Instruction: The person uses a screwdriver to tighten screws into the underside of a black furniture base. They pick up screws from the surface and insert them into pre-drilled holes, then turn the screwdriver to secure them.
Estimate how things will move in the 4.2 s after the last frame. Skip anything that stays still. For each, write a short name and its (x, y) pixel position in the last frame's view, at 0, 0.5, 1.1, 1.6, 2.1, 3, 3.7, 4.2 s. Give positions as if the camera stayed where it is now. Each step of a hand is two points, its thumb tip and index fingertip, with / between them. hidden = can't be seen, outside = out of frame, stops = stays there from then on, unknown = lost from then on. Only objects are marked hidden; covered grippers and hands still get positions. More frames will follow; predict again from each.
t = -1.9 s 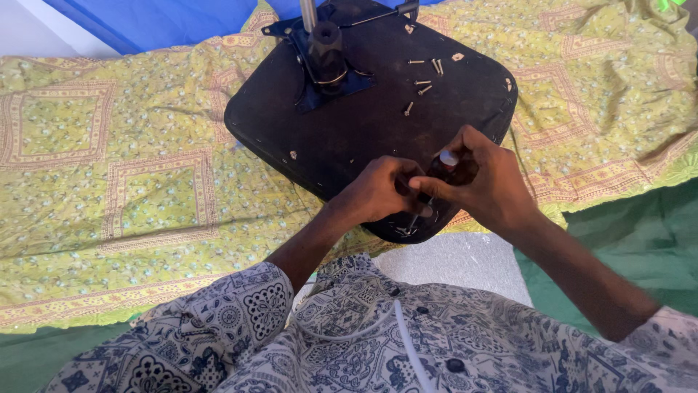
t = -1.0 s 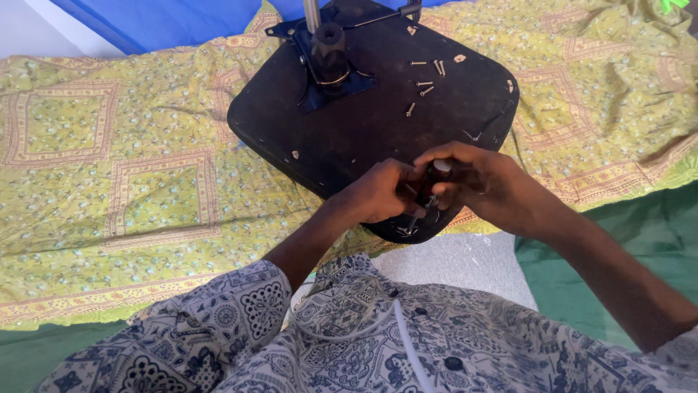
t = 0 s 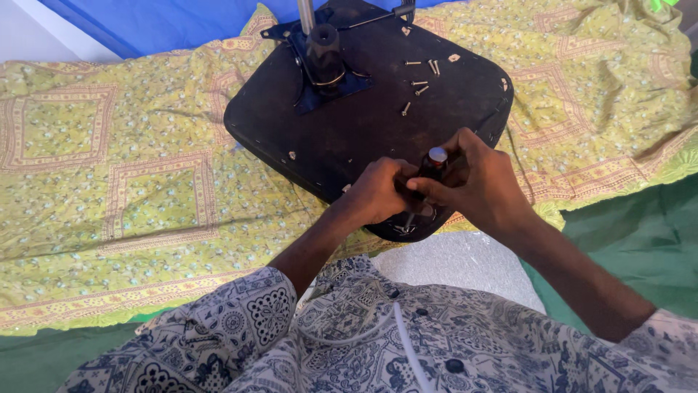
left hand: (429, 214)/(426, 193) (431, 216)/(430, 192) (434, 216)/(432, 184) (425, 213)/(429, 181) (424, 207)/(424, 184) (426, 215)/(435, 191) (433, 219)/(444, 178) (432, 221)/(441, 186)
right hand: (420, 184)/(444, 161) (427, 186)/(446, 156) (429, 189)/(437, 157) (427, 185)/(419, 152) (423, 188)/(427, 152) (425, 192)/(426, 164) (431, 192)/(431, 165) (437, 190)/(441, 162)

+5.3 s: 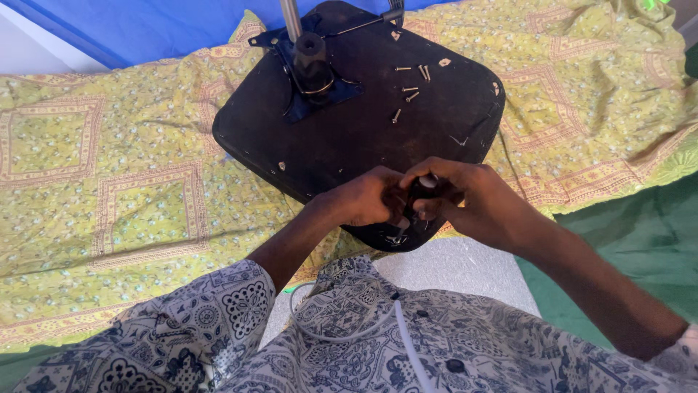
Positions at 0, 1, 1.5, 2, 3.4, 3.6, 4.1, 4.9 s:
left hand: (407, 226)/(416, 204) (414, 228)/(425, 205) (416, 234)/(427, 207) (405, 229)/(417, 210) (410, 222)/(414, 201) (413, 225)/(418, 204) (426, 232)/(421, 207) (413, 227)/(417, 207)
right hand: (413, 209)/(405, 180) (406, 206)/(436, 185) (412, 208)/(429, 178) (415, 215)/(404, 186) (400, 194)/(430, 168) (411, 206)/(399, 170) (415, 198)/(418, 181) (413, 196)/(405, 177)

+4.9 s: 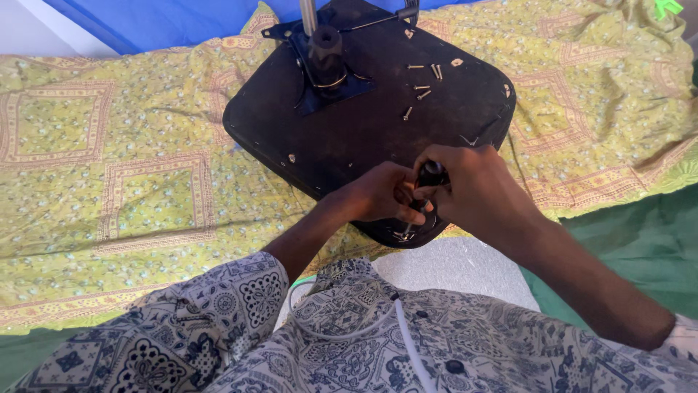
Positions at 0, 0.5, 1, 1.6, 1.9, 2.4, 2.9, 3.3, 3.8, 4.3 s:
dark-handled screwdriver: (423, 191) (420, 183) (427, 184) (434, 182) (437, 184) (443, 191) (427, 189) (428, 185) (453, 144) (462, 144)
black chair seat base: (370, 120) (370, 120) (370, 120) (370, 120) (370, 120) (370, 120) (370, 120) (361, 115) (389, 126) (391, 126)
left hand: (423, 222)/(426, 203) (425, 221)/(428, 206) (422, 221)/(438, 205) (395, 243)/(396, 231) (404, 243)/(398, 235) (404, 245)/(392, 236) (389, 242)/(382, 232) (344, 192)/(319, 178) (359, 191)/(352, 212) (361, 173)/(342, 206)
right hand: (426, 190)/(419, 171) (411, 186)/(424, 163) (429, 187)/(423, 167) (423, 167)/(457, 163) (433, 164)/(457, 157) (444, 171)/(448, 175) (406, 187)/(423, 184) (414, 178)/(432, 180) (433, 141)/(442, 125) (445, 147)/(447, 127)

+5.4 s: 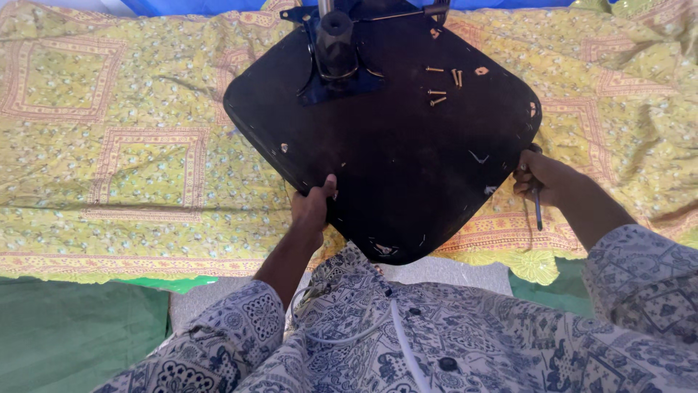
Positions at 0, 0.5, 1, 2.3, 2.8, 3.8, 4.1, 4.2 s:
dark-handled screwdriver: (536, 183) (523, 193) (496, 204) (479, 201) (472, 203) (482, 202) stops
black chair seat base: (381, 124) (370, 122) (351, 122) (317, 124) (318, 124) (324, 121) stops
left hand: (333, 178)/(327, 188) (318, 158)/(313, 169) (290, 146)/(281, 153) (236, 130)/(227, 138) (239, 135)/(202, 134) (431, 193)/(433, 183) (440, 178)/(444, 171) (447, 177)/(448, 168)
right hand: (517, 166)/(526, 166) (508, 170)/(516, 170) (481, 181)/(488, 184) (460, 181)/(461, 184) (442, 180)/(455, 186) (464, 170)/(464, 177) (461, 177)/(457, 183) (461, 177)/(455, 182)

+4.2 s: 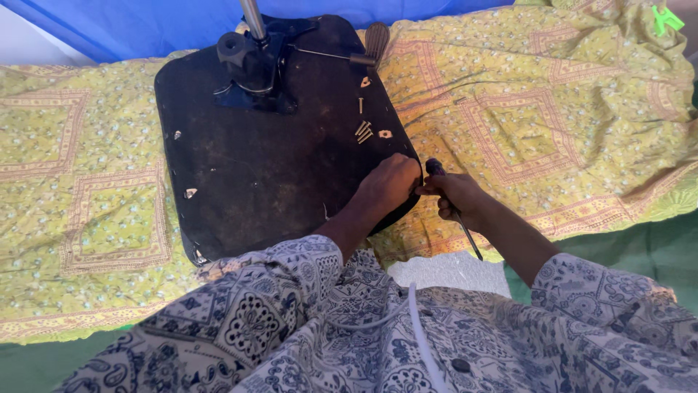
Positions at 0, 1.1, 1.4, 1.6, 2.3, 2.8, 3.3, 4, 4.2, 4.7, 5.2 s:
dark-handled screwdriver: (453, 206) (457, 136) (451, 137) (448, 140) (440, 141) (446, 144) (435, 140) (435, 136) (439, 136) stops
left hand: (415, 184)/(414, 175) (416, 192)/(407, 185) (418, 191)/(408, 182) (425, 185)/(415, 168) (431, 170)/(433, 158) (437, 163)/(440, 157) (441, 163)/(431, 144) (438, 164)/(430, 144) (431, 162)/(433, 151) (438, 163)/(435, 146) (439, 170)/(434, 151)
right hand: (430, 182)/(425, 188) (444, 133)/(475, 119) (434, 138)/(467, 122) (423, 144)/(463, 128) (437, 149)/(454, 115) (424, 150)/(449, 113) (424, 145)/(441, 124) (430, 136)/(451, 118) (425, 137)/(448, 108) (429, 142)/(447, 117) (440, 142)/(445, 114)

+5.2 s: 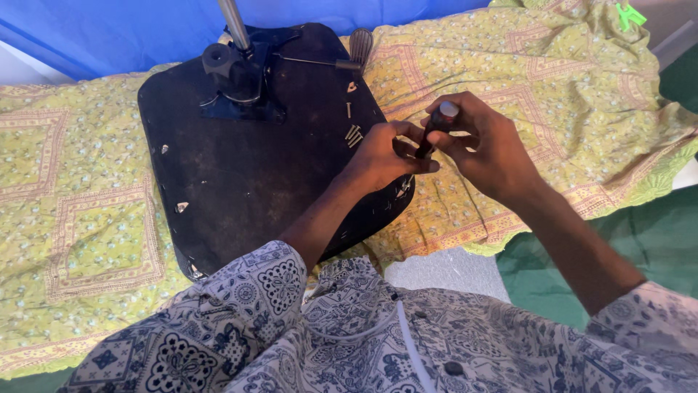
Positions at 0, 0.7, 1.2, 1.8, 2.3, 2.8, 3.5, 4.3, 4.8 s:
right hand: (432, 140)/(436, 112) (426, 150)/(438, 121) (437, 148)/(436, 116) (437, 150)/(430, 123) (436, 141)/(430, 120) (438, 141)/(432, 115) (431, 141)/(441, 116) (424, 152)/(436, 110) (430, 148)/(441, 119)

